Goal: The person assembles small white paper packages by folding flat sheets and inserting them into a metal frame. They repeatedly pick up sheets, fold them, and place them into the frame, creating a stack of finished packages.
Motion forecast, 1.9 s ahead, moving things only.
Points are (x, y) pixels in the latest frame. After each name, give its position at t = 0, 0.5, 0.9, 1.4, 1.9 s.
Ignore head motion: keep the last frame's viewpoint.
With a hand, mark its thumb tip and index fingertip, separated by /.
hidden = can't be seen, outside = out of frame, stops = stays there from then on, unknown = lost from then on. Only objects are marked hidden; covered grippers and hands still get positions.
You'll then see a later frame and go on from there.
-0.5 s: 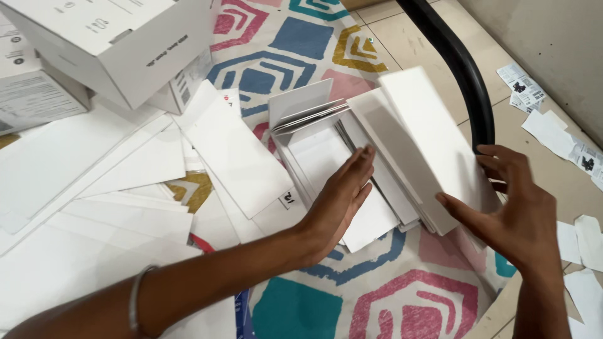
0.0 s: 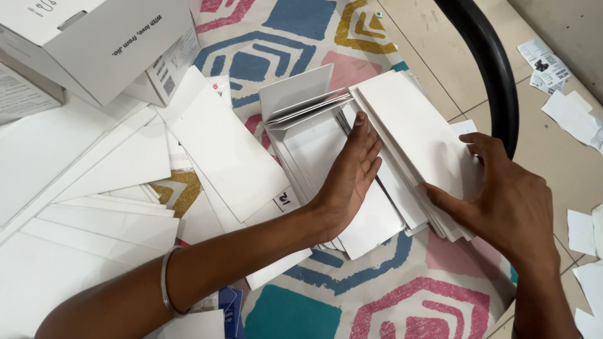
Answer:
right hand: (425, 195)/(473, 143) (415, 195)/(457, 143) (409, 192)/(451, 137) (406, 191)/(448, 140) (405, 192)/(443, 146)

